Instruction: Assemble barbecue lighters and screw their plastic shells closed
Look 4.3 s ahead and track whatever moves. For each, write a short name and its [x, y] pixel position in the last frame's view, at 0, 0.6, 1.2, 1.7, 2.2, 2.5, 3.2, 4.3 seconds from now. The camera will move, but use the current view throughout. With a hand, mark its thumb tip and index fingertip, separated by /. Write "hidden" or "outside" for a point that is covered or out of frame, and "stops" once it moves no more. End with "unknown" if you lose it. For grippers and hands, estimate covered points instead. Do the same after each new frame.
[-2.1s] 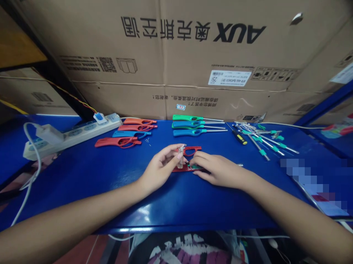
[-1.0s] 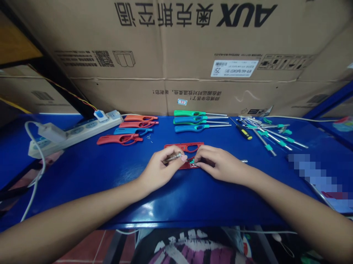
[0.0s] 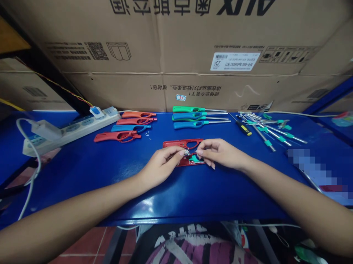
left hand: [186, 152]/[189, 155] [188, 156]/[185, 167] [189, 157]/[188, 168] [189, 158]/[187, 167] [188, 158]/[189, 167] [189, 159]/[190, 166] [189, 159]/[194, 162] [190, 159]/[192, 163]
right hand: [195, 153]/[198, 156] [194, 158]/[193, 161] [194, 158]/[196, 163] [194, 158]/[195, 163] [194, 159]/[195, 162] [194, 159]/[195, 162] [194, 158]/[195, 163] [193, 155]/[195, 155]

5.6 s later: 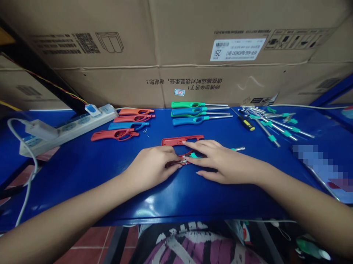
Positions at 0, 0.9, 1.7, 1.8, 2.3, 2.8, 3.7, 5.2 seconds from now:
left hand: [180, 164]/[182, 163] [181, 165]/[181, 163] [184, 165]/[189, 163] [184, 164]/[188, 162] [184, 166]/[190, 162] [184, 166]/[197, 160] stops
right hand: [201, 174]/[185, 163] [204, 159]/[199, 156] [202, 158]/[202, 158] [202, 156]/[202, 158] [204, 156]/[202, 159] [204, 157]/[203, 160] [202, 158]/[202, 161] [202, 159]/[203, 163]

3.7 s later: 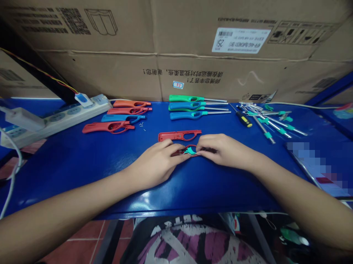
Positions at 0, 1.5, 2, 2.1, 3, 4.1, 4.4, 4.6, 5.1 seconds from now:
red plastic shell half: [179, 136] [179, 136] [189, 137] [189, 136] [188, 152] [188, 152] [187, 152] [188, 152] [186, 148]
left hand: [180, 161]/[193, 156] [182, 161]/[193, 155] [183, 156]/[191, 142] [180, 149]/[189, 136] [180, 160]/[183, 152] [179, 161]/[182, 153] [180, 162]/[182, 152] [181, 161]/[182, 152] [181, 154]/[180, 150]
right hand: [199, 153]/[199, 156] [199, 154]/[200, 158] [203, 140]/[202, 140] [203, 138]/[203, 138] [197, 160]/[192, 148] [197, 158]/[191, 148] [196, 159]/[190, 148] [196, 158]/[191, 147] [197, 151]/[195, 148]

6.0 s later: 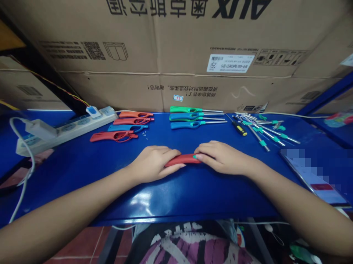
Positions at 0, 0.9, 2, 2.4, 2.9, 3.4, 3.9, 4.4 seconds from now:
red lighter body with metal nozzle: [190, 159] [194, 154] [192, 150] [192, 154] [191, 155] [194, 152] [198, 155] [196, 163]
red plastic shell half: [185, 158] [188, 153] [184, 150] [185, 154] [184, 156] [185, 152] [190, 156] [189, 164]
black and yellow screwdriver: [238, 128] [238, 128] [238, 128] [238, 128] [238, 128] [238, 128] [237, 109] [164, 141]
left hand: [182, 167]/[180, 157] [179, 160]/[181, 154] [179, 159]/[180, 154] [178, 162]/[180, 154] [178, 161]/[180, 155] [178, 157]/[179, 147] [178, 162]/[184, 152] [182, 172]/[185, 164]
right hand: [195, 158]/[195, 160] [201, 160]/[198, 149] [202, 150]/[201, 150] [202, 153]/[204, 156] [198, 155]/[201, 158] [209, 146]/[214, 140] [237, 110]/[234, 109] [168, 141]/[166, 143]

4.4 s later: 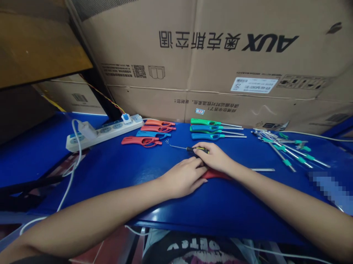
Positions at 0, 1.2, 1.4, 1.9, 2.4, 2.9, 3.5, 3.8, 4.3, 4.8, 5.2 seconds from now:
red lighter body with metal nozzle: [221, 174] [234, 172] [234, 172] [234, 172] [234, 172] [234, 172] [234, 172] [234, 172] [234, 172] [234, 172] [230, 171]
red plastic shell half: [212, 174] [225, 172] stops
black and yellow screwdriver: [194, 150] [233, 148] [220, 156] [208, 168] [244, 145] [248, 144] [245, 150] [244, 153] [249, 150] [251, 149] [253, 148]
tiny metal screw: hidden hidden hidden hidden [200, 154] [204, 158] [202, 168] [202, 169] [207, 164] [207, 164] [213, 170]
left hand: [206, 181]/[208, 173] [190, 144]/[199, 146] [178, 134]/[190, 138] [186, 142]/[190, 145] [201, 153]/[204, 153] [205, 162]/[206, 161] [207, 173]/[202, 168] [206, 173]/[200, 171] [206, 173]/[205, 164] [205, 167]/[206, 168] [210, 174]/[210, 175]
right hand: [193, 150]/[190, 151] [229, 144]/[223, 146] [216, 157]/[210, 154] [208, 177]/[198, 167] [243, 138]/[237, 142] [245, 135]/[238, 142] [239, 143]/[236, 148] [236, 148]/[234, 152] [241, 142]/[238, 148] [241, 141]/[237, 147] [228, 161]/[240, 133]

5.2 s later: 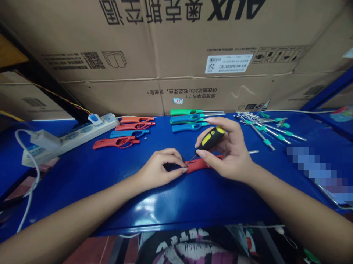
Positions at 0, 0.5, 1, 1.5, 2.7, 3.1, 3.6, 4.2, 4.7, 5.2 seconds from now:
red lighter body with metal nozzle: [206, 163] [205, 163] [204, 163] [203, 164] [219, 158] stops
red plastic shell half: [202, 164] [202, 163] [201, 163] [200, 164] [212, 159] stops
black and yellow screwdriver: [207, 142] [208, 138] [204, 140] [203, 142] [207, 134] [208, 137] [211, 143] [212, 143] [209, 138] [212, 140]
left hand: [188, 169]/[188, 170] [194, 177]/[194, 158] [189, 176]/[193, 160] [190, 175]/[194, 161] [202, 171]/[205, 159] stops
right hand: [198, 155]/[206, 122] [197, 152]/[207, 121] [196, 152]/[201, 124] [195, 155]/[200, 128] [215, 130]/[196, 112] [212, 133]/[196, 115] [208, 141]/[197, 123] [203, 145]/[195, 129] [214, 138]/[195, 121] [207, 140]/[200, 126]

